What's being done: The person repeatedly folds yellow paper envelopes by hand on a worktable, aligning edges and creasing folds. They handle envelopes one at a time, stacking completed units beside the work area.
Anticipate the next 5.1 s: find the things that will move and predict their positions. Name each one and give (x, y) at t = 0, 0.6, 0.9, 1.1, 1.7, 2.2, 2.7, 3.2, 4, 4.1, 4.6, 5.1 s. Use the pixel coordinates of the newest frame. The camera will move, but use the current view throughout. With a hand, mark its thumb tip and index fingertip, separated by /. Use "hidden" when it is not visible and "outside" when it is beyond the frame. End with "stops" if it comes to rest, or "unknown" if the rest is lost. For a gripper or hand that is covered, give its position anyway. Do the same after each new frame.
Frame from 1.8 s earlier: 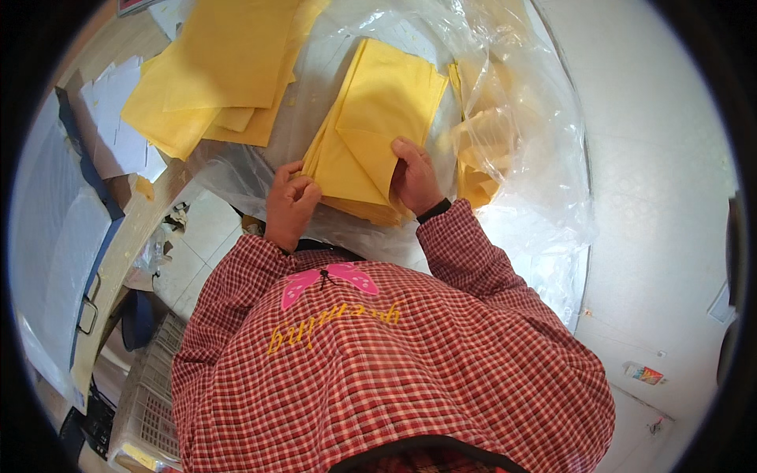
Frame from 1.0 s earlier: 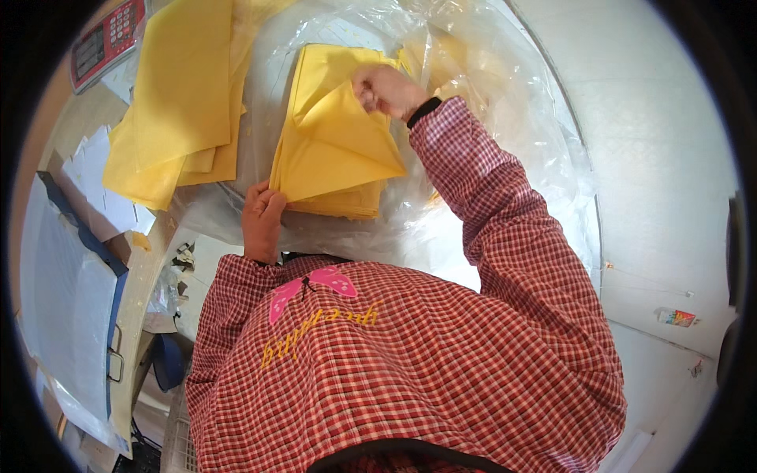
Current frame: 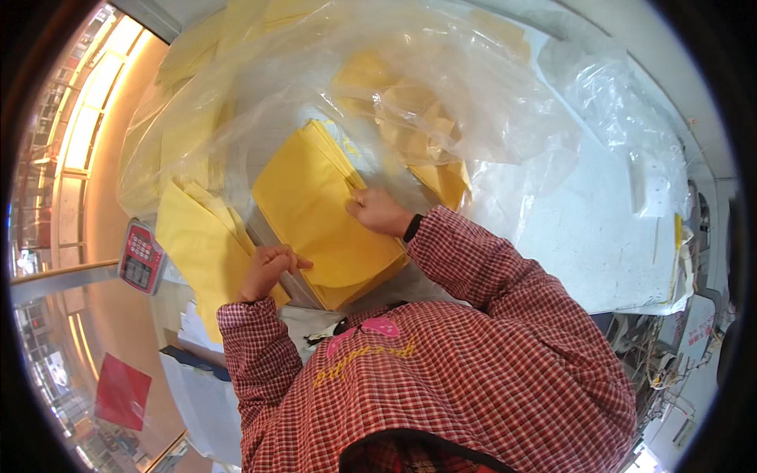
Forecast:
yellow envelope: (317, 207) (338, 246) (352, 235) (351, 231) (343, 252) (332, 254) (332, 245) (346, 261) (340, 266) (341, 266) (338, 270) (328, 270)
left hand: (295, 253)/(297, 255) (304, 203)/(295, 184) (304, 163)/(291, 144) (304, 156)/(305, 150) (285, 186)/(282, 185) (275, 209)/(267, 202) (309, 227)/(311, 240) (315, 235)/(318, 260) (293, 248)/(300, 264) (295, 247)/(300, 265) (292, 252)/(297, 269) (296, 253)/(305, 270)
right hand: (348, 206)/(351, 205) (307, 163)/(317, 158) (315, 162)/(321, 154) (319, 169)/(324, 162) (312, 206)/(319, 199) (330, 227)/(332, 222) (343, 252)/(347, 244) (408, 232)/(402, 232) (378, 309)/(381, 301) (383, 278)/(384, 274) (375, 280)/(377, 271) (371, 282)/(365, 275)

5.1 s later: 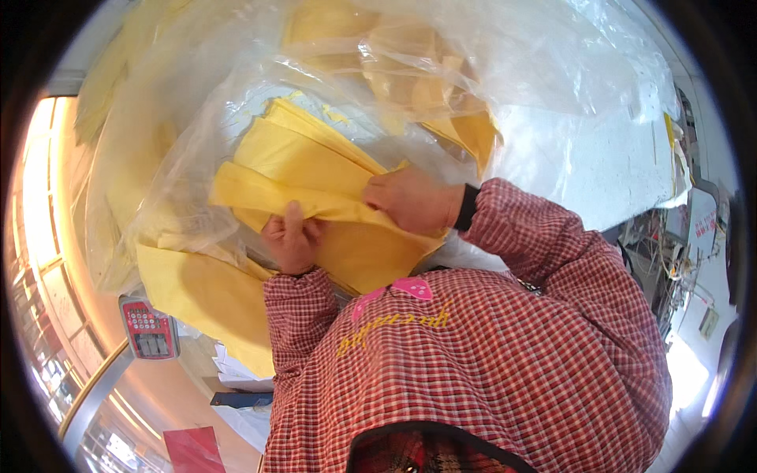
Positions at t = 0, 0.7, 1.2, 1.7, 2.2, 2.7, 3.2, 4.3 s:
yellow envelope: (329, 210) (307, 212) (308, 191) (307, 216) (327, 211) (333, 214) (323, 233) (308, 220)
left hand: (289, 203)/(304, 217) (265, 196)/(230, 179) (274, 204)/(260, 191) (273, 220)/(273, 216) (289, 234)/(282, 225) (303, 248)/(298, 237) (260, 233)/(258, 216) (322, 168)/(317, 147)
right hand: (378, 212)/(369, 204) (302, 193)/(273, 198) (320, 181)/(291, 187) (350, 217)/(319, 222) (267, 191)/(268, 176) (266, 186)/(269, 173) (323, 222)/(307, 205) (336, 231)/(319, 232)

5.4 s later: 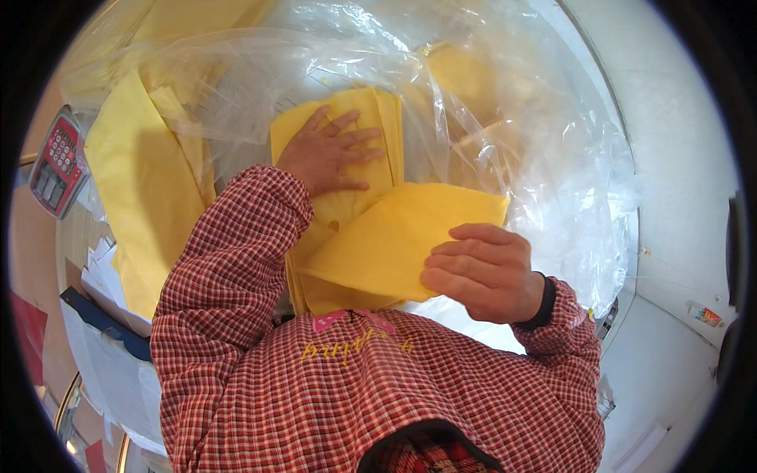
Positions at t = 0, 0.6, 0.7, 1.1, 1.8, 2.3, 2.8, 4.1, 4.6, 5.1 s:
yellow envelope: (396, 242) (405, 234) (407, 231) (414, 236) (427, 284) (417, 297) (406, 289) (405, 316) (397, 320) (396, 331)
left hand: (361, 183)/(380, 150) (365, 198)/(381, 180) (361, 200)/(376, 186) (378, 197)/(378, 193) (390, 224)/(391, 223) (357, 210)/(368, 197) (346, 221)/(357, 211) (344, 260)/(366, 250) (339, 235)/(350, 220) (338, 247)/(351, 231)
right hand: (442, 278)/(434, 273) (456, 255)/(456, 254) (461, 253)/(461, 250) (462, 265)/(461, 260) (510, 197)/(481, 193) (427, 212)/(397, 225) (395, 222)/(395, 225) (409, 264)/(396, 236) (408, 275)/(393, 258) (410, 286)/(398, 276)

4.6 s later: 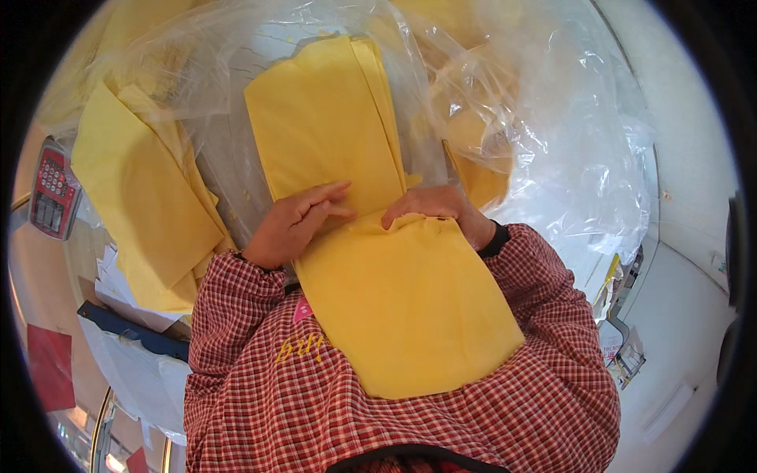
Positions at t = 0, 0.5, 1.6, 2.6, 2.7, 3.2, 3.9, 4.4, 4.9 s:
yellow envelope: (405, 298) (402, 316) (224, 168) (121, 214) stops
yellow envelope: (329, 148) (329, 148) (329, 148) (302, 86) (304, 88) (308, 94) (309, 101) stops
left hand: (328, 205)/(342, 186) (335, 218)/(348, 199) (249, 213)/(244, 184) (293, 170)/(280, 163) (290, 171)/(277, 163) (282, 171)/(269, 169) (287, 191)/(278, 173) (314, 193)/(282, 173) (312, 198)/(285, 170)
right hand: (412, 244)/(394, 224) (416, 257)/(402, 245) (291, 92)/(271, 90) (391, 131)/(397, 124) (390, 134)/(395, 128) (380, 147)/(385, 145) (388, 145)/(390, 150) (384, 146)/(392, 152) (386, 140)/(392, 124)

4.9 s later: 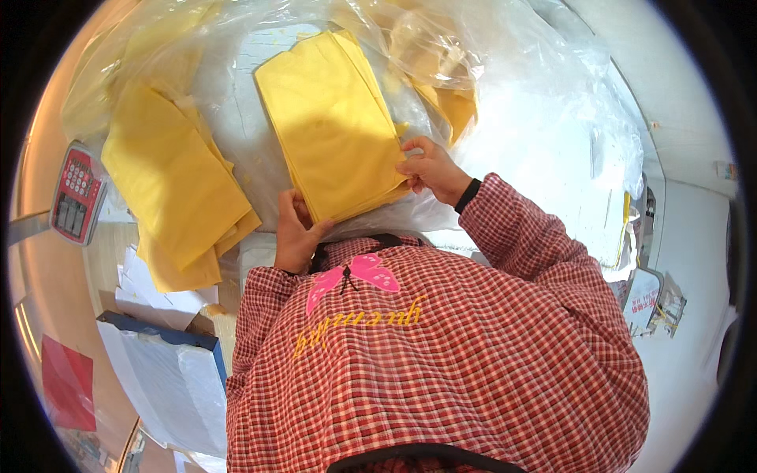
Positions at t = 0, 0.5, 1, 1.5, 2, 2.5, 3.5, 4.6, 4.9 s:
yellow envelope: (331, 130) (329, 126) (309, 122) (303, 131) (329, 135) (361, 91) (371, 89) (399, 70) (403, 62)
left hand: (333, 220)/(309, 194) (319, 217)/(293, 184) (347, 190)/(332, 183) (290, 175)/(301, 166) (355, 228)/(348, 222) (384, 198)/(382, 158) (366, 181)/(373, 152) unknown
right hand: (398, 164)/(402, 153) (390, 152)/(386, 138) (355, 163)/(352, 154) (343, 166)/(338, 151) (341, 193)/(328, 174) (351, 117)/(353, 101) (382, 82)/(402, 85) (418, 39)/(432, 43) (418, 32)/(433, 37)

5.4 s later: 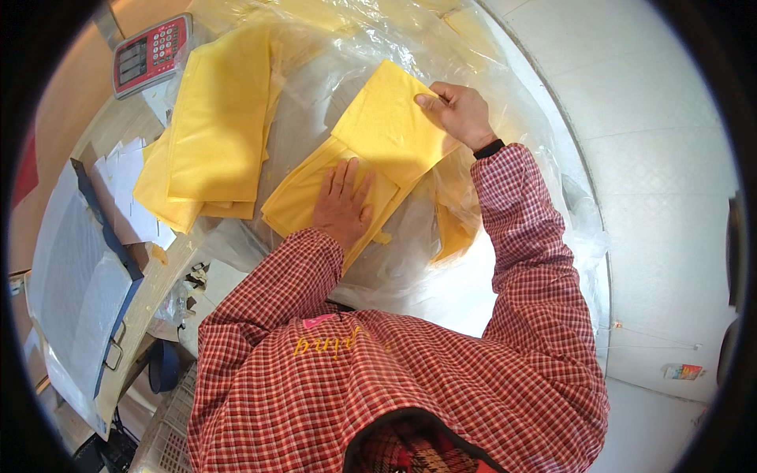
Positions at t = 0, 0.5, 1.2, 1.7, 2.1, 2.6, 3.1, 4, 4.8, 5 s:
yellow envelope: (394, 124) (407, 113) (445, 97) (453, 55) (244, 27) (222, 118) stops
yellow envelope: (343, 187) (343, 187) (343, 187) (343, 187) (343, 187) (347, 182) (345, 182) (342, 182) (323, 192) (317, 206)
left hand: (368, 206)/(370, 171) (368, 209)/(371, 174) (370, 214)/(373, 179) (354, 226)/(358, 195) (313, 243)/(299, 238) (353, 266)/(343, 271) (343, 265)/(333, 269) (313, 229)/(278, 205) (282, 230)/(241, 198) (283, 237)/(250, 199)
right hand: (417, 98)/(427, 101) (435, 81)/(443, 85) (491, 63)/(498, 65) outside/(546, 10) (287, 27)/(287, 9) (358, 260)/(353, 246) (348, 258)/(347, 248) (349, 208)/(354, 212) (284, 242)/(293, 233) (293, 228)/(302, 222)

